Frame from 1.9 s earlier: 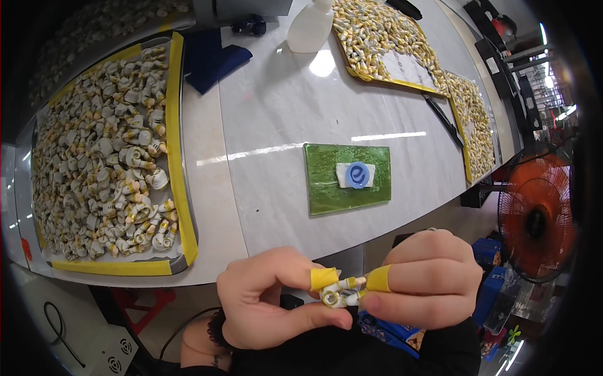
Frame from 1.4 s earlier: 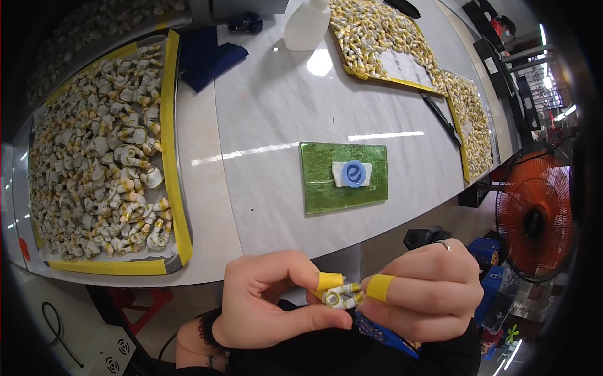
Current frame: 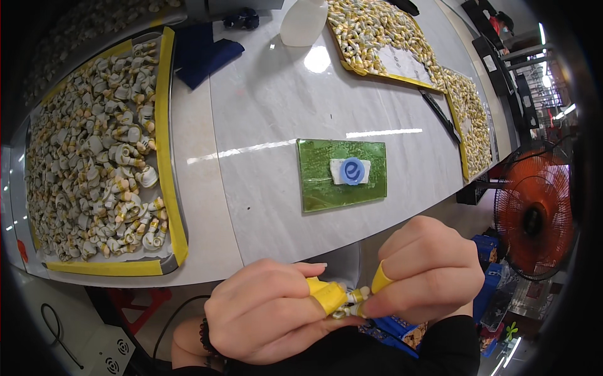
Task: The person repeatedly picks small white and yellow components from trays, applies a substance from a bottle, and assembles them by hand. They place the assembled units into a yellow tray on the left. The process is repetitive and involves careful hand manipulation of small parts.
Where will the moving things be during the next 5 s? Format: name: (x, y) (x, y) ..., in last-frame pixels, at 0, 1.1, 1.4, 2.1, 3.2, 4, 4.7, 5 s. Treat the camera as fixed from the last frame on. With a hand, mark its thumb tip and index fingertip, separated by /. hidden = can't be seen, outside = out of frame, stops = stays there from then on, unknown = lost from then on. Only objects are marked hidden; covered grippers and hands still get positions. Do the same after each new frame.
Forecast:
white and yellow figurine body: (347, 303) (338, 289) (341, 294) (339, 309) (355, 303) (367, 307) (373, 306) (359, 296)
left hand: (347, 312)/(321, 305) (312, 289)/(328, 290) (326, 303)/(334, 288) (345, 322)/(331, 290) (350, 310)/(348, 283) (349, 310)/(340, 292) (358, 319)/(351, 287) (358, 308)/(336, 279)
right hand: (370, 300)/(368, 294) (356, 293)/(362, 271) (349, 286)/(357, 284) (367, 319)/(371, 311) (357, 302)/(366, 286) (377, 314)/(370, 300) (382, 313)/(379, 299) (373, 300)/(373, 284)

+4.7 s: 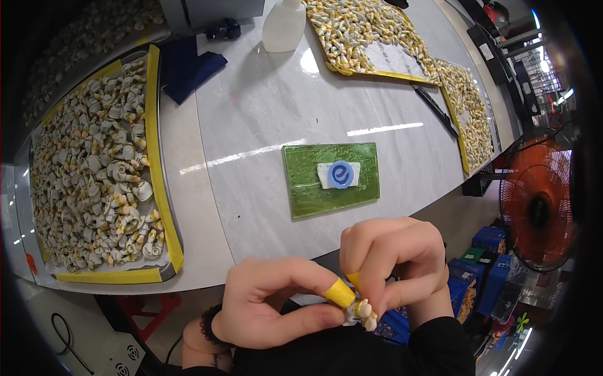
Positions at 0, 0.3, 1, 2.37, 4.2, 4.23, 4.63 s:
translucent white glue bottle: (284, 27) (284, 27) (284, 27) (284, 27) (416, 195) stops
white and yellow figurine body: (358, 311) (344, 301) (349, 298) hidden hidden hidden hidden
left hand: (343, 324)/(336, 292) (341, 313)/(320, 285) (341, 299)/(327, 278) (62, 85)/(62, 73) (234, 299)/(266, 271) (230, 296)/(264, 270) (236, 288)/(260, 270)
right hand: (368, 318)/(364, 305) (360, 305)/(357, 289) (348, 293)/(347, 277) (460, 212)/(458, 206) (406, 216)/(414, 187) (407, 215)/(415, 187) (410, 214)/(422, 188)

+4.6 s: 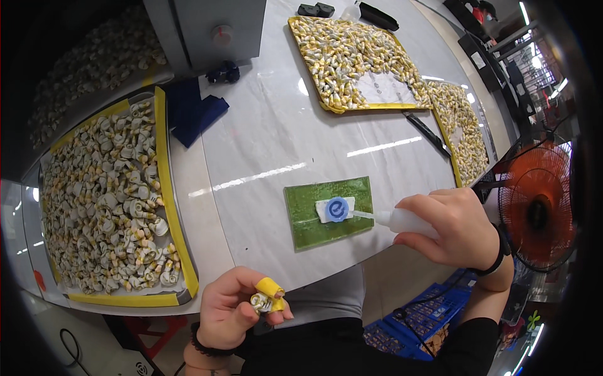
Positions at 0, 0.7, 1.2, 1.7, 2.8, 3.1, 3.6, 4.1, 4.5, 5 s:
translucent white glue bottle: (408, 222) (338, 113) (280, 87) stops
white and yellow figurine body: (261, 302) (256, 306) (246, 296) (245, 285) (302, 305) (314, 307) (323, 315) (322, 311) (278, 302) (280, 304)
small white and yellow figurine arm: hidden hidden hidden hidden (341, 212) (323, 301) (330, 310) (336, 318) (287, 311) (292, 313)
left hand: (248, 308)/(268, 293) (237, 318)/(273, 290) (229, 310)/(262, 281) (231, 294)/(249, 268) (283, 303)/(310, 293) (297, 296)/(318, 306) (312, 307)/(326, 306) (328, 327)/(317, 294) (285, 319)/(274, 284) (290, 322)/(279, 286)
right hand: (402, 238)/(412, 214) (345, 132)/(346, 98) (370, 94)/(369, 79) (374, 90)/(373, 82) (363, 217)/(355, 212) (344, 285)/(339, 289) (343, 305)/(335, 296) (357, 317)/(355, 311) (475, 127)/(475, 117) (469, 118)/(471, 116)

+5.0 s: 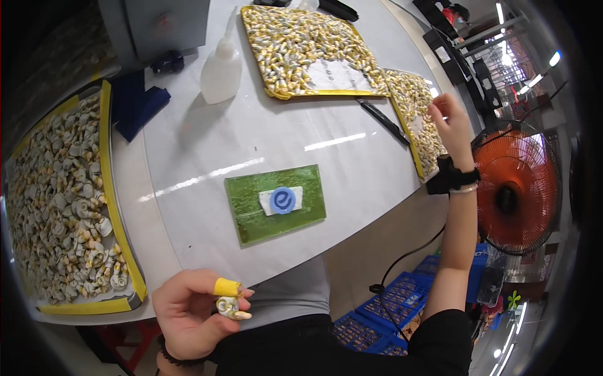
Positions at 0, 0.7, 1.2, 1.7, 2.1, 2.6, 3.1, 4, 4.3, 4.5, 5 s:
white and yellow figurine body: (227, 305) (224, 309) (276, 318) (287, 325) (290, 326) (273, 314) (292, 319) hidden hidden hidden hidden
small white and yellow figurine arm: (241, 315) (243, 317) (297, 323) (309, 330) (311, 332) (283, 327) (307, 333) hidden hidden hidden hidden
small white and yellow figurine arm: hidden hidden (288, 311) (293, 317) (292, 319) (286, 315) (299, 324) hidden hidden hidden hidden
left hand: (239, 326)/(225, 286) (241, 331)/(219, 290) (299, 336)/(261, 307) (307, 339)/(282, 315) (292, 333)/(275, 319) (295, 321)/(277, 290) (296, 330)/(291, 313) (65, 89)/(66, 63) (49, 79)/(50, 54) unknown
right hand: (430, 106)/(432, 104) (304, 206)/(293, 200) (299, 302)/(292, 300) (303, 309)/(301, 305) (296, 314)/(301, 307) (306, 311)/(298, 308) (302, 330)/(304, 316) (361, 283)/(369, 269) (385, 220)/(397, 207) (387, 127)/(389, 116) (354, 69)/(356, 64)

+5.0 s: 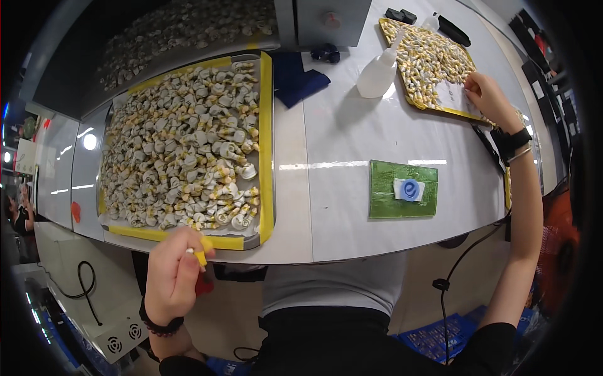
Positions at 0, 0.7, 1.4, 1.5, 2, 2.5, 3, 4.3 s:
white and yellow figurine body: hidden (295, 291) (371, 284) (376, 284) (385, 287) (385, 286) (352, 262) (365, 276)
small white and yellow figurine arm: hidden (425, 200) (409, 251) (397, 272) (399, 282) (401, 290) (356, 271) (380, 286)
left hand: (194, 253)/(200, 262) (295, 310)/(309, 256) (361, 273)/(376, 284) (362, 272)/(376, 285) (379, 271)/(384, 285) (388, 302)/(387, 271) (358, 276)/(351, 248) (375, 290)/(369, 259)
right hand: (468, 93)/(470, 89) (444, 207)/(438, 199) (423, 241)/(422, 236) (413, 263)/(411, 259) (404, 269)/(401, 263) (429, 278)/(431, 266) (517, 155)/(517, 146) (425, 201)/(425, 198)

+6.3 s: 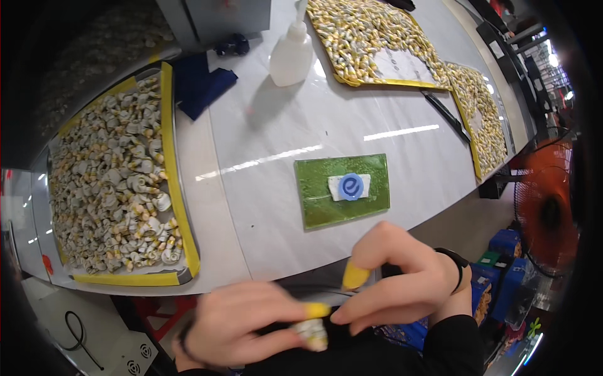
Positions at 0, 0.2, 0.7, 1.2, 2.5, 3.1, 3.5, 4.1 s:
white and yellow figurine body: (310, 331) (106, 262) hidden hidden hidden hidden hidden hidden
white and yellow figurine body: hidden hidden hidden hidden (321, 307) (337, 310) (340, 304) (347, 310)
small white and yellow figurine arm: hidden hidden hidden hidden (347, 190) (339, 300) (345, 300) (353, 299)
left hand: (299, 331)/(293, 312) (109, 278)/(91, 251) (120, 54)/(119, 40) outside/(247, 349) (300, 313)/(327, 295) (320, 288)/(340, 305) (331, 280)/(346, 299) (331, 296)/(352, 307)
right hand: (357, 317)/(347, 309) (388, 280)/(395, 270) (427, 247)/(435, 238) (393, 50)/(390, 43) (368, 197)/(364, 192) (357, 281)/(354, 289) (356, 301)/(361, 279) (365, 293)/(363, 292)

